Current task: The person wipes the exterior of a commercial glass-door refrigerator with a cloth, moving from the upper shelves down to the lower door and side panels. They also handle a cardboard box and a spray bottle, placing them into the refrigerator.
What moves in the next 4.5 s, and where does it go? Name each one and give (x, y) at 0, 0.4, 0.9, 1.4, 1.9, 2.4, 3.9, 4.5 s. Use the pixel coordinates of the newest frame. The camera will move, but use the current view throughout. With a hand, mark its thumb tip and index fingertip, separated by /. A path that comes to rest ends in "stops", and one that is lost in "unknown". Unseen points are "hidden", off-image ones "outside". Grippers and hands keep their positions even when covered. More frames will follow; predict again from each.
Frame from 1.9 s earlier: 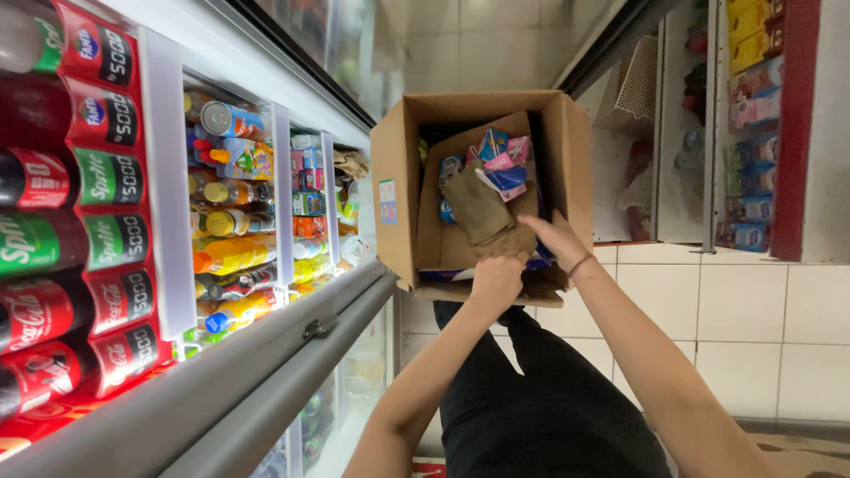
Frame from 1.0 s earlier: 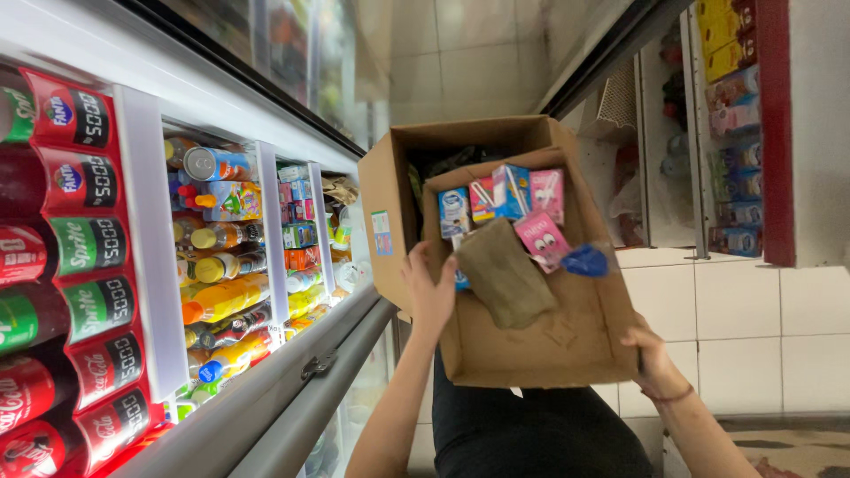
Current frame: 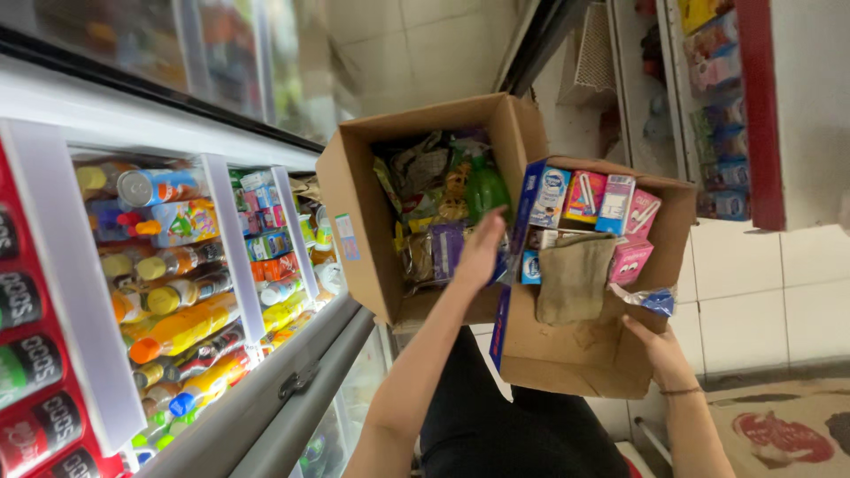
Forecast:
shallow cardboard box of drink cartons: (592, 279) (584, 292) (578, 292) (575, 282) (565, 275) (546, 274) (521, 248) (533, 262)
green spray bottle: (483, 186) (486, 191) (481, 207) (456, 290) (445, 332) (417, 313) (474, 298) (476, 304)
tan cleaning cloth: (575, 279) (564, 288) (558, 286) (558, 279) (543, 278) (525, 276) (500, 233) (512, 248)
green checked rag: (420, 166) (420, 166) (420, 166) (420, 166) (420, 166) (420, 166) (425, 161) (408, 199)
left hand: (503, 223)/(499, 207) (494, 187)/(455, 176) (484, 203)/(476, 184) (457, 249)/(476, 224) (456, 314)/(464, 251) (441, 289)/(439, 257) (416, 158)/(410, 140) (417, 226)/(395, 220)
right hand: (628, 319)/(626, 305) (630, 330)/(627, 321) (624, 330)/(628, 323) (626, 321)/(618, 314) (646, 313)/(627, 306) (621, 298)/(610, 292) (471, 274)/(481, 252) (472, 288)/(475, 265)

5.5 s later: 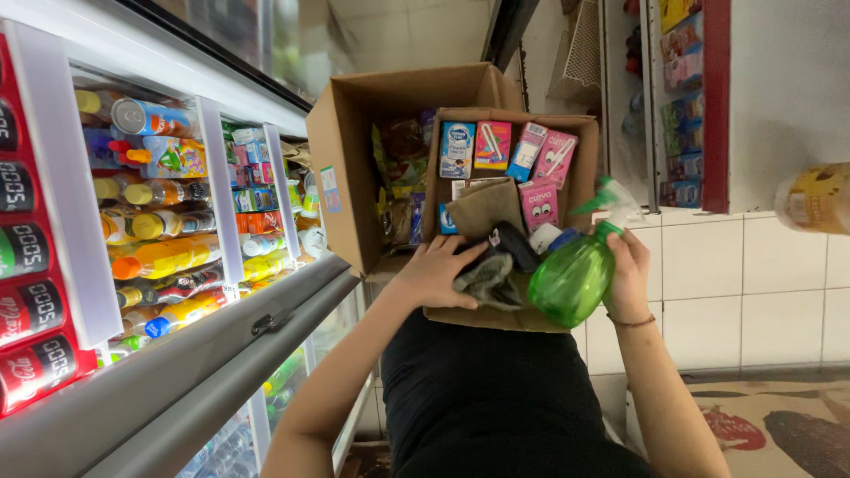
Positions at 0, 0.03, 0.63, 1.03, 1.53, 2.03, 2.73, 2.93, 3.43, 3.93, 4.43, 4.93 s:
shallow cardboard box of drink cartons: (511, 219) (511, 219) (509, 220) (464, 221) (419, 178) (431, 189) (424, 184) stops
green spray bottle: (576, 270) (579, 269) (579, 254) (532, 270) (490, 212) (489, 228) (483, 210) (468, 190) (145, 16) hidden hidden hidden
tan cleaning cloth: (485, 210) (486, 210) (488, 215) (445, 214) (406, 175) (419, 186) (418, 172) stops
green checked rag: (487, 280) (494, 291) (496, 297) (455, 304) (432, 251) (436, 258) (426, 243) stops
black handheld barcode scanner: (507, 246) (505, 251) (492, 262) (445, 265) (414, 215) (422, 223) (398, 218) stops
left hand: (470, 294)/(486, 249) (470, 284)/(479, 244) (433, 226)/(427, 222) (387, 229)/(380, 238) (360, 202)/(355, 206) (375, 204)/(373, 207) (399, 202)/(366, 168) (457, 225)/(425, 146) outside unknown
right hand: (615, 237)/(600, 230) (614, 236)/(601, 228) (600, 200)/(602, 202) (538, 209)/(540, 202) (487, 158)/(490, 149) (488, 183)/(490, 171) (496, 183)/(489, 189) (478, 159)/(476, 163) (219, 154)/outside unknown

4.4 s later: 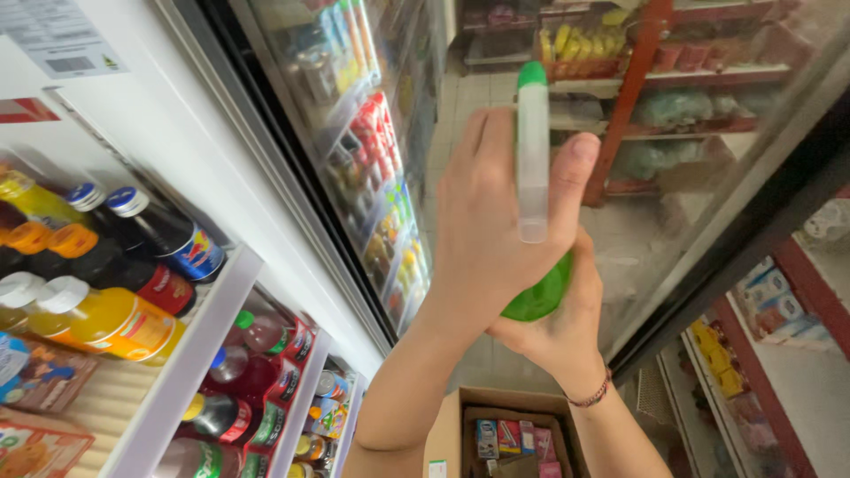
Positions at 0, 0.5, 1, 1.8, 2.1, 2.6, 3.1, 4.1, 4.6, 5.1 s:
green spray bottle: (537, 259) (379, 278) (461, 384) (505, 443) (469, 448) outside outside outside outside hidden
left hand: (584, 145)/(535, 152) (366, 186)/(355, 179) (464, 330)/(457, 308) (516, 396)/(510, 381) (470, 399)/(466, 393) (536, 437)/(528, 432) (561, 477)/(564, 471) outside outside outside
right hand: (475, 306)/(545, 223) (371, 329)/(404, 238) (440, 420)/(478, 356) (481, 474)/(520, 423) outside/(480, 431) outside/(532, 468) outside outside outside outside

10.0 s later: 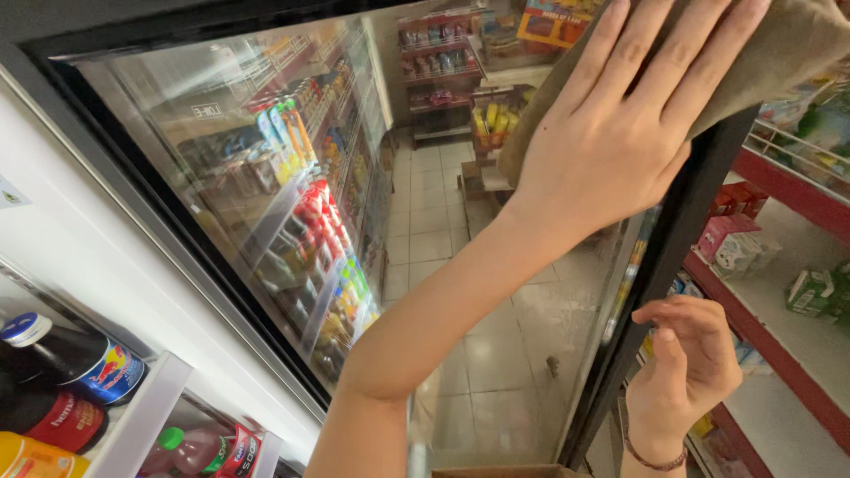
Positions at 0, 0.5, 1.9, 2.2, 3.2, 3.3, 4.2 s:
tan cleaning cloth: (691, 66) (509, 341) (453, 314) (425, 343) (377, 421) (370, 403) (438, 393)
left hand: (669, 102)/(743, 13) (539, 356)/(570, 334) (465, 333)/(488, 312) (427, 361)/(446, 340) (386, 434)/(397, 409) (377, 410)/(387, 388) (449, 415)/(458, 401)
right hand: (666, 320)/(661, 314) (645, 346)/(640, 342) (560, 379)/(555, 376) (467, 396)/(466, 391) (446, 426)/(442, 419) (452, 435)/(449, 429) outside

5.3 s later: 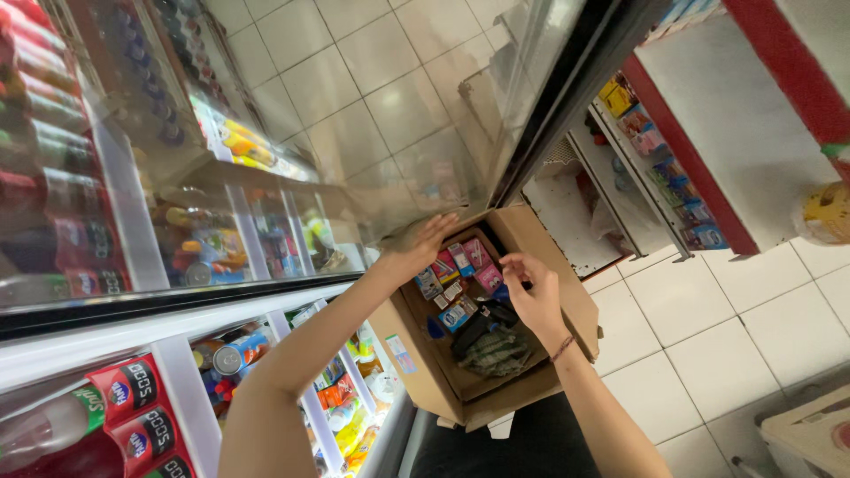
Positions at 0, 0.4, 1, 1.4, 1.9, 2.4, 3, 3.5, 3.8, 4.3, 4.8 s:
tan cleaning cloth: (418, 232) (491, 95) (416, 207) (374, 241) (50, 231) (257, 316) outside hidden outside outside (126, 355)
left hand: (443, 238)/(460, 211) (509, 118)/(528, 83) (438, 227)/(447, 198) (393, 252)/(408, 222) (89, 248)/(48, 225) (270, 335)/(242, 315) outside unknown
right hand: (507, 269)/(504, 262) (501, 262)/(498, 256) (486, 280)/(483, 276) (439, 287)/(436, 283) (367, 305)/(360, 300) (338, 315)/(331, 311) (230, 352)/(219, 350) outside outside (82, 398)/(67, 396) (106, 424)/(93, 429)

